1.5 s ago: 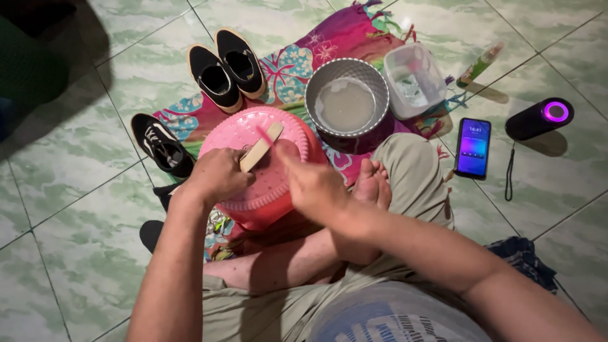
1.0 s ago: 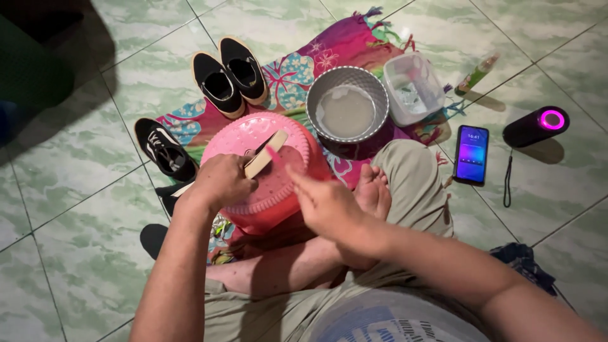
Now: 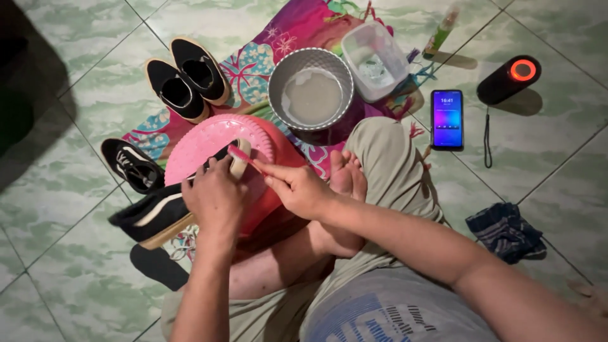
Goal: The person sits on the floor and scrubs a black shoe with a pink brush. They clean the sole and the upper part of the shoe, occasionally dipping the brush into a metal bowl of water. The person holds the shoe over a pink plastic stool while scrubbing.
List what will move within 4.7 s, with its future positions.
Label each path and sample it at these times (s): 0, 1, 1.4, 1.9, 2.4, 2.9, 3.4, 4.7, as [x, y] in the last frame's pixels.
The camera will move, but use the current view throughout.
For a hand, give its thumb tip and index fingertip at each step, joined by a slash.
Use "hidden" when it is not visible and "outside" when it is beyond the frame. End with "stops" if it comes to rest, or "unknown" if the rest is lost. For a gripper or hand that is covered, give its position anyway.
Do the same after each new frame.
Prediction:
black sneaker with white stripe: [181, 201] [171, 202] [171, 211] [165, 216] [185, 183] [206, 164] [202, 162] [209, 177]
pink toothbrush: [255, 165] [249, 180] [233, 209] [230, 198] [322, 166] [391, 51] [380, 59] [313, 96]
left hand: [242, 185]/[232, 159] [198, 242]/[211, 205] [188, 244]/[187, 233] [171, 248]/[155, 212] [181, 141]/[191, 109] [207, 148]/[177, 120] [205, 214]/[171, 201] [226, 223]/[183, 222]
right hand: [264, 175]/[250, 160] [267, 196]/[252, 177] [255, 229]/[241, 206] [249, 216]/[234, 197] [336, 180]/[325, 165] [400, 64]/[397, 57] [385, 59]/[388, 54] [335, 113]/[324, 98]

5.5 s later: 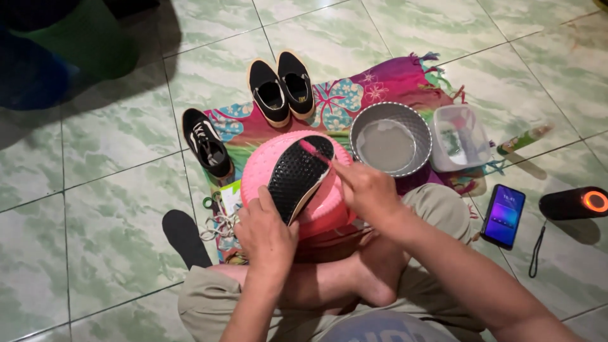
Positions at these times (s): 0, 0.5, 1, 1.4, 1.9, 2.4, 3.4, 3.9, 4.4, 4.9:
pink toothbrush: [326, 160] [314, 171] [314, 184] [346, 184] [333, 191] [346, 178] [345, 158] [340, 152] [322, 155] [340, 181]
right hand: [343, 176]/[328, 167] [333, 192]/[317, 178] [332, 203]/[319, 190] [363, 203]/[349, 189] [351, 210]/[337, 198] [358, 198]/[346, 182] [357, 175]/[349, 160] [346, 168]/[337, 158] [331, 173]/[323, 159] [354, 199]/[344, 189]

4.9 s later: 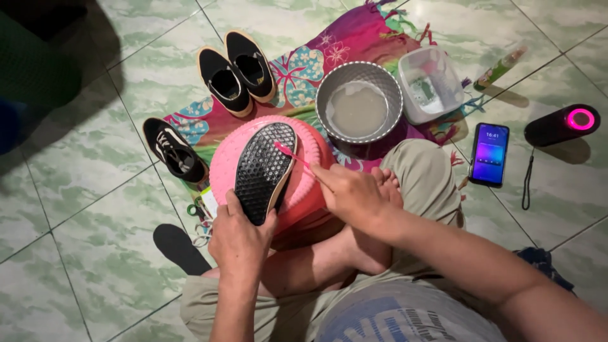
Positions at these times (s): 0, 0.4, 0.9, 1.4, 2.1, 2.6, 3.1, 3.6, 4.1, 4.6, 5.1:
pink toothbrush: [303, 163] [303, 165] [306, 169] [312, 158] [286, 184] [285, 194] [276, 199] [270, 199] [300, 181] [307, 157] [318, 142]
right hand: [321, 179]/[310, 171] [319, 181]/[307, 171] [324, 189]/[309, 177] [330, 178]/[317, 163] [307, 206]/[286, 186] [306, 216]/[286, 198] [303, 224]/[282, 205] [298, 220]/[273, 200] [325, 198]/[304, 184] [330, 176]/[316, 158] [330, 164]/[317, 149]

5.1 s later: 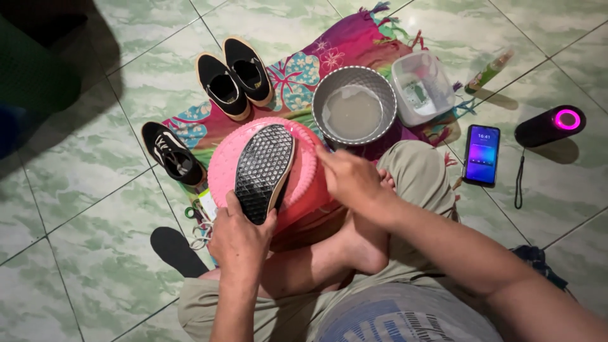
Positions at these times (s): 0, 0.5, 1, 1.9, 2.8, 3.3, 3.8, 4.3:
black sneaker with white stripe: [260, 182] [260, 183] [258, 192] [264, 156] [263, 154] [263, 154] [266, 153] [267, 157]
pink toothbrush: [314, 143] [296, 155] [286, 142] [424, 90] [452, 83] [450, 109] [406, 114] [283, 133]
left hand: [275, 212]/[230, 192] [274, 213]/[230, 193] [271, 243]/[219, 229] [265, 188]/[226, 169] [260, 188]/[225, 172] [263, 190]/[225, 173] [268, 189]/[226, 171] [272, 194]/[230, 173]
right hand: [326, 164]/[313, 150] [307, 173]/[292, 159] [308, 159]/[288, 140] [423, 93]/[426, 93] [465, 97]/[460, 92] [455, 126]/[456, 119] [418, 139]/[416, 125] [304, 152]/[289, 140]

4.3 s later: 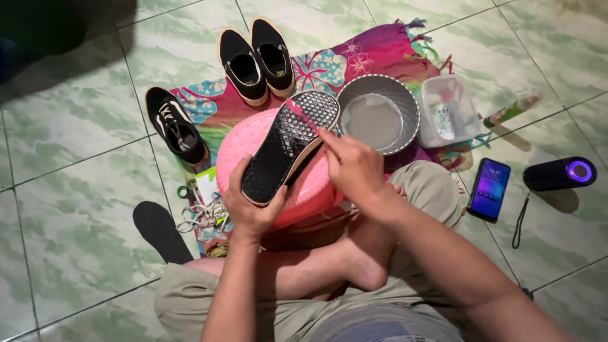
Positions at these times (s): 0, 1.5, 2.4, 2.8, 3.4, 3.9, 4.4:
pink toothbrush: [312, 124] [319, 154] [308, 177] [305, 177] [332, 145] [294, 149] [290, 143]
right hand: [329, 149]/[317, 134] [336, 177]/[324, 167] [329, 206]/[313, 188] [329, 204]/[314, 189] [348, 169]/[334, 151] [314, 174]/[298, 154] [310, 167]/[296, 149]

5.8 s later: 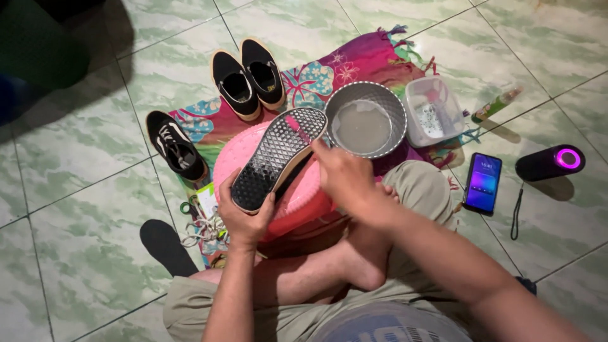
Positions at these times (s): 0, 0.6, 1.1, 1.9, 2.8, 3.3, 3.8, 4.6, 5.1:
pink toothbrush: [309, 141] [296, 197] [291, 202] [278, 195] [301, 150] [316, 159] [311, 126] [273, 179] [272, 171]
right hand: [324, 159]/[311, 144] [320, 217]/[301, 204] [323, 231]/[302, 206] [301, 221]/[284, 201] [316, 169]/[300, 153] [335, 186]/[321, 170] [319, 145]/[308, 134] [296, 202]/[279, 187] [293, 192]/[276, 172]

